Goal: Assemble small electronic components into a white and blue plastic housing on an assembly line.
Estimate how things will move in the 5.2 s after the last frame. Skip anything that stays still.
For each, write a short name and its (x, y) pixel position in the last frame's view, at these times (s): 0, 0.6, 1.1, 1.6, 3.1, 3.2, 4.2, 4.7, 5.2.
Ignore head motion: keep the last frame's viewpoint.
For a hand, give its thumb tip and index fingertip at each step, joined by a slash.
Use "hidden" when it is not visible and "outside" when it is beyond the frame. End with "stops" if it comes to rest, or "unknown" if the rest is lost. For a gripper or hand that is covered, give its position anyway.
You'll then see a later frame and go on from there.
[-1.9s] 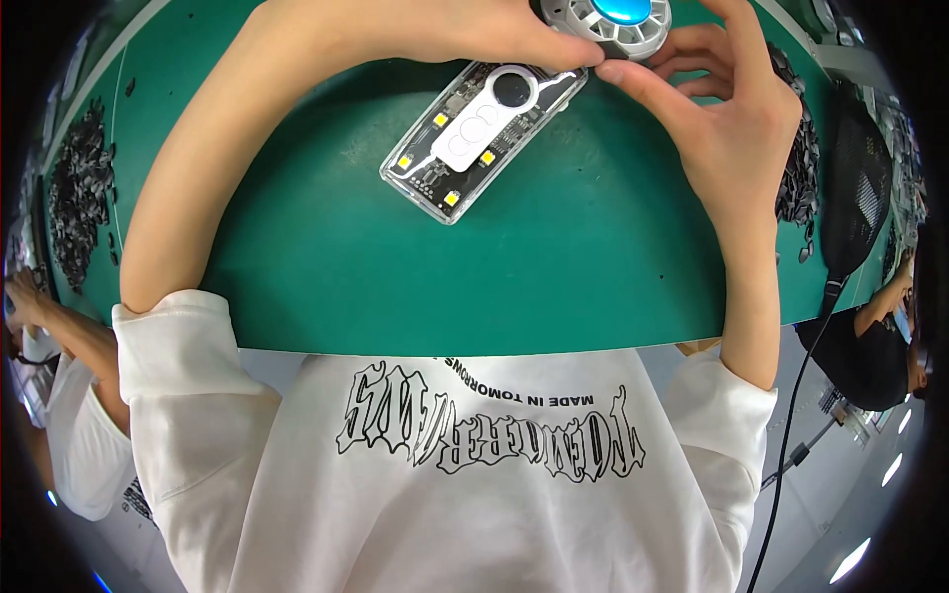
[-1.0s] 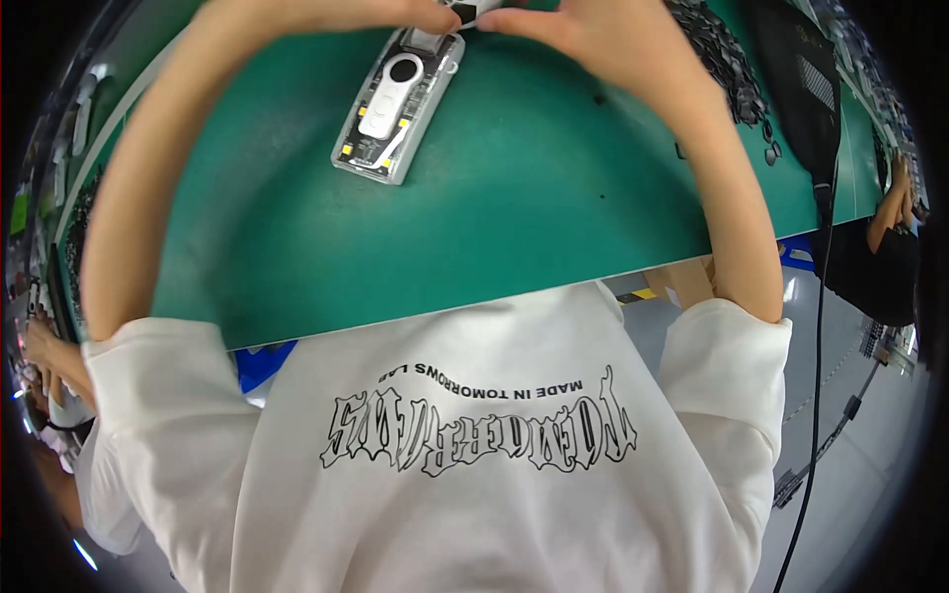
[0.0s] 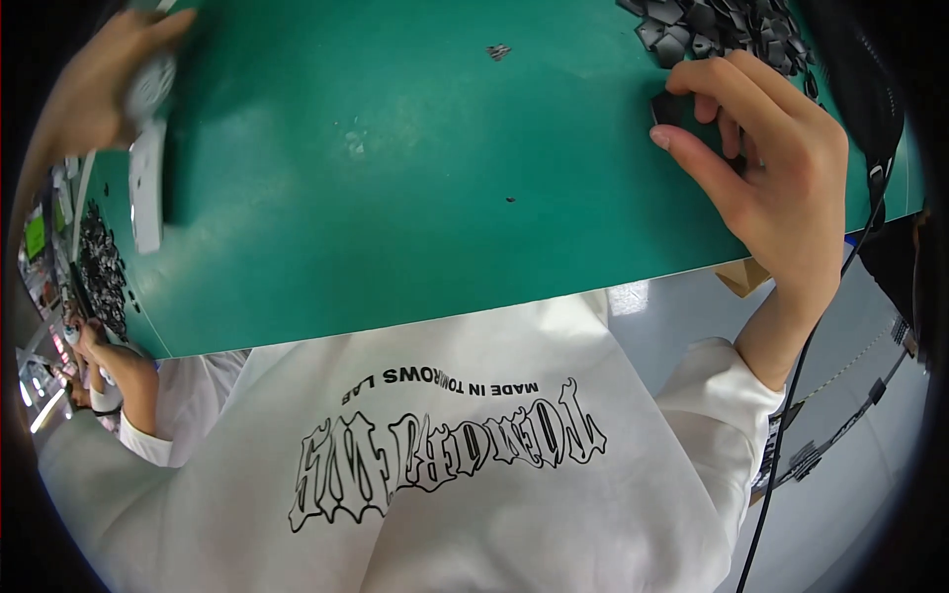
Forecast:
white and blue handheld fan: (148, 133) (253, 90) (329, 54) (338, 93) (464, 19) (457, 17) (417, 31) (370, 42) (350, 66)
black pentagonal plastic piece: hidden (283, 41) (347, 58) (406, 55) hidden hidden hidden hidden hidden
black pentagonal plastic piece: (670, 108) (683, 107) (443, 14) (470, 42) (510, 50) (502, 48) (375, 32) (348, 46) (332, 67)
black pentagonal plastic piece: hidden hidden hidden hidden hidden hidden (725, 95) (698, 87) (626, 102)
left hand: (142, 120)/(177, 20) (237, 69)/outside (335, 73)/outside (388, 68)/outside (447, 57)/(424, 4) (444, 58)/(421, 6) (338, 68)/outside (387, 155)/outside (375, 156)/outside
right hand: (674, 132)/(683, 94) (696, 110)/(703, 107) (488, 14)/outside (470, 44)/(454, 17) (537, 26)/outside (532, 24)/outside (730, 109)/(747, 102) (711, 96)/(707, 36) (638, 127)/(635, 53)

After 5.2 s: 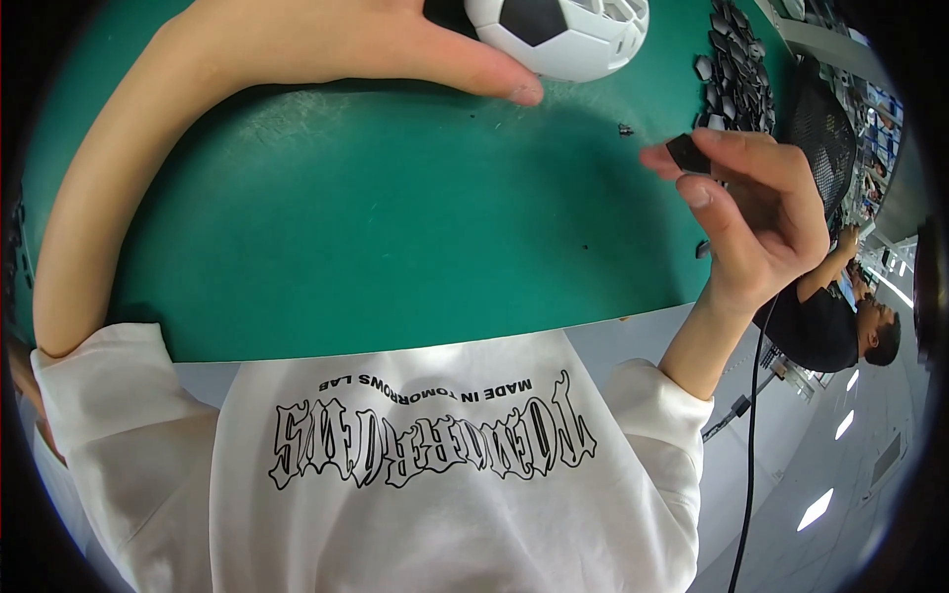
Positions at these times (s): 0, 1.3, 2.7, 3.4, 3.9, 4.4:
white and blue handheld fan: (560, 33) (515, 105) outside (472, 9) outside outside
black pentagonal plastic piece: (688, 153) (524, 138) outside (363, 18) outside hidden
black pentagonal plastic piece: hidden hidden (684, 162) (526, 101) (494, 48) (377, 24)
left hand: (508, 132)/outside (513, 195)/(599, 110) (289, 35)/outside (426, 103)/outside (483, 88)/outside (406, 24)/outside
right hand: (689, 172)/(710, 124) (530, 135)/(577, 115) (684, 171)/(694, 153) (581, 84)/(586, 69) (518, 36)/(533, 7) (527, 26)/(564, 1)

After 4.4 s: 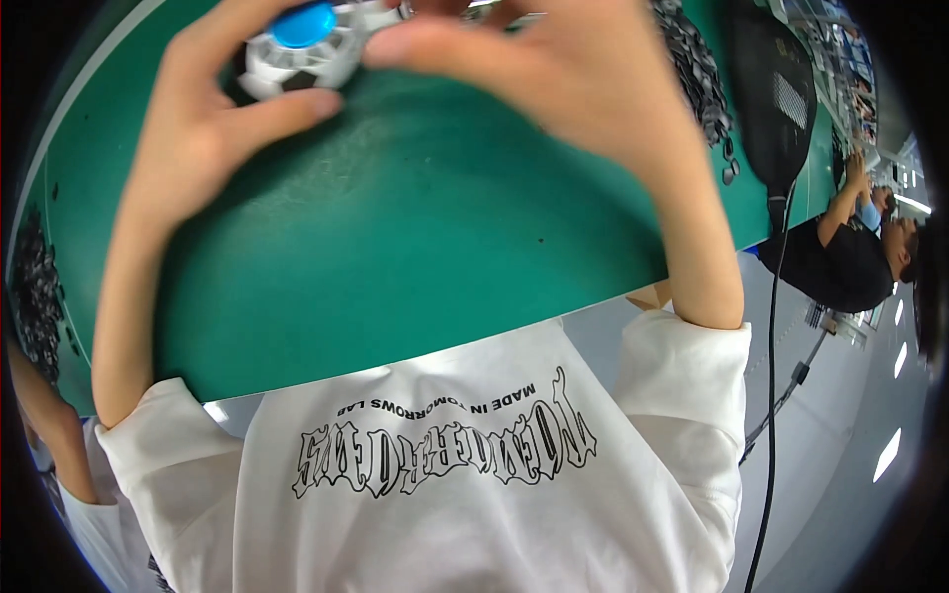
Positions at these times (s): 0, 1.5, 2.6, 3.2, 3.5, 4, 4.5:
white and blue handheld fan: (348, 30) (379, 47) (397, 76) outside hidden hidden hidden
white and blue handheld fan: hidden hidden outside outside outside (356, 106) (397, 155)
black pentagonal plastic piece: hidden hidden hidden hidden hidden (611, 13) (464, 93)
left hand: (331, 72)/outside (312, 42)/outside (317, 30)/outside unknown
right hand: (416, 41)/(446, 6) (371, 11)/outside (357, 15)/outside (699, 63)/(704, 51) (654, 41)/(654, 24) (616, 22)/(619, 8) (498, 81)/(504, 67)

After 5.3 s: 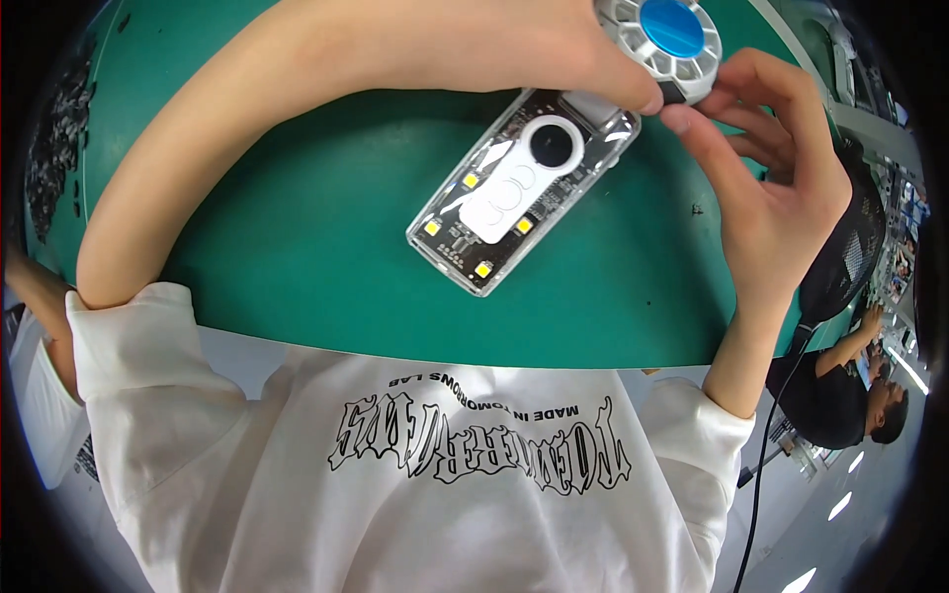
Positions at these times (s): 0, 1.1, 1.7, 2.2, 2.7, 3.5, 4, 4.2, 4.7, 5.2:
white and blue handheld fan: (575, 126) (597, 72) (661, 107) (694, 121) (663, 87) (590, 74) (612, 88) (654, 118) (731, 120) (708, 123)
black pentagonal plastic piece: hidden (749, 241) (755, 198) (703, 159) (670, 127) hidden hidden hidden hidden hidden
black pentagonal plastic piece: hidden hidden hidden hidden hidden (797, 251) (826, 251) (726, 234) (726, 234) (576, 278)
left hand: (640, 85)/(652, 11) (616, 109)/(730, 109) (636, 110)/(733, 86) (667, 171)/(705, 107) (667, 177)/(713, 87) (581, 121)/(682, 76) (607, 120)/(714, 93) (626, 141)/(756, 150) (535, 167)/(586, 110) (604, 171)/(706, 139)
right hand: (680, 115)/(717, 72) (757, 253)/(764, 244) (771, 205)/(779, 189) (725, 153)/(745, 129) (688, 136)/(733, 121) (783, 247)/(791, 237) (811, 250)/(815, 227) (808, 216)/(809, 194) (658, 276)/(663, 245) (608, 288)/(602, 267)

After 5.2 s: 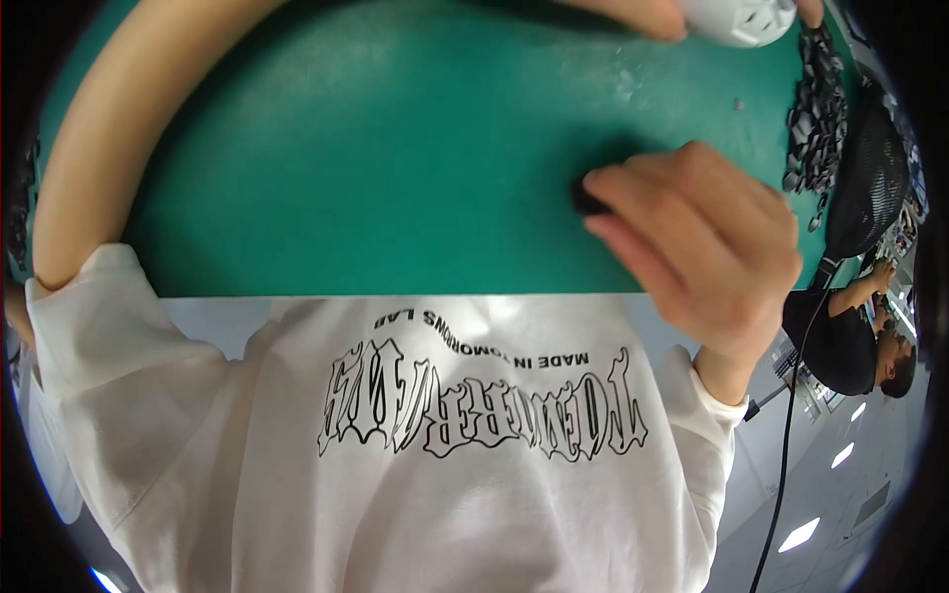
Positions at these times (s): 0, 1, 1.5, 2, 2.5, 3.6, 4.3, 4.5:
white and blue handheld fan: (738, 18) (738, 47) (668, 10) outside outside hidden (719, 18) (712, 26)
black pentagonal plastic piece: (589, 196) (747, 87) (771, 89) outside outside hidden outside outside
black pentagonal plastic piece: hidden hidden hidden hidden (800, 185) (752, 177) (778, 157) (706, 72)
left hand: (614, 63)/(741, 33) (673, 67)/outside (591, 57)/(699, 0) (624, 39)/outside (634, 28)/outside unknown
right hand: (627, 213)/(620, 184) (777, 79)/(808, 47) (721, 74)/(769, 36) (836, 210)/(844, 201) (796, 196)/(806, 191) (758, 198)/(774, 180) (786, 165)/(793, 157) (737, 99)/(748, 83)

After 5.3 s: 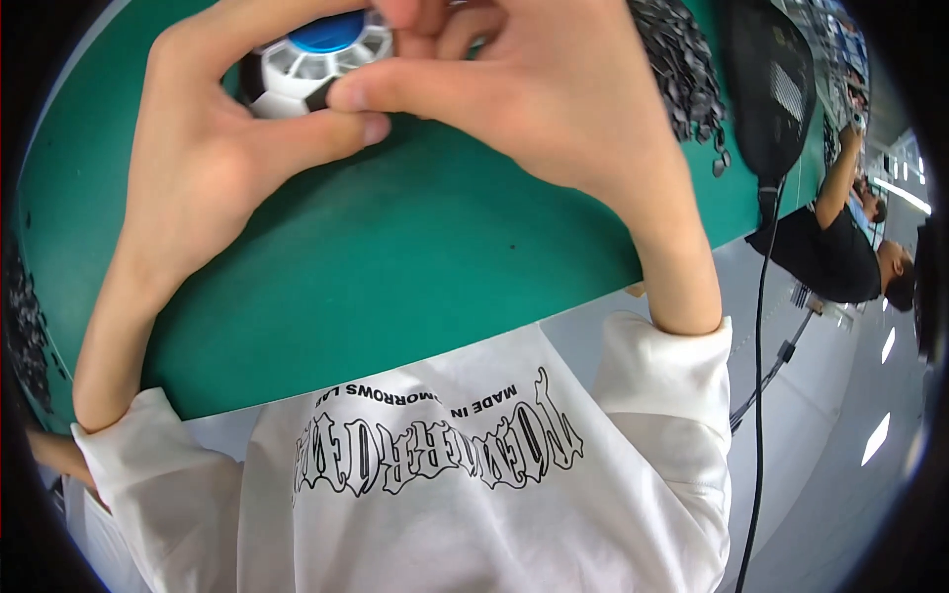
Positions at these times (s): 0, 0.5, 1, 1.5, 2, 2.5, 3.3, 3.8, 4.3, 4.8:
white and blue handheld fan: (326, 52) (308, 27) (361, 48) (389, 43) (356, 37) (401, 60) outside hidden hidden hidden
white and blue handheld fan: hidden hidden hidden hidden hidden hidden hidden outside outside (366, 103)
black pentagonal plastic piece: hidden (670, 119) (691, 121) (693, 86) outside hidden hidden hidden hidden hidden
left hand: (317, 123)/(368, 15) (267, 17)/outside (265, 44)/outside (266, 43)/outside (279, 21)/outside (337, 32)/outside outside unknown
right hand: (364, 83)/(402, 37) (680, 121)/(685, 107) (686, 127)/(692, 116) (690, 94)/(692, 84) outside (369, 5)/outside outside (663, 9)/outside (687, 135)/(695, 123) (666, 108)/(669, 101)

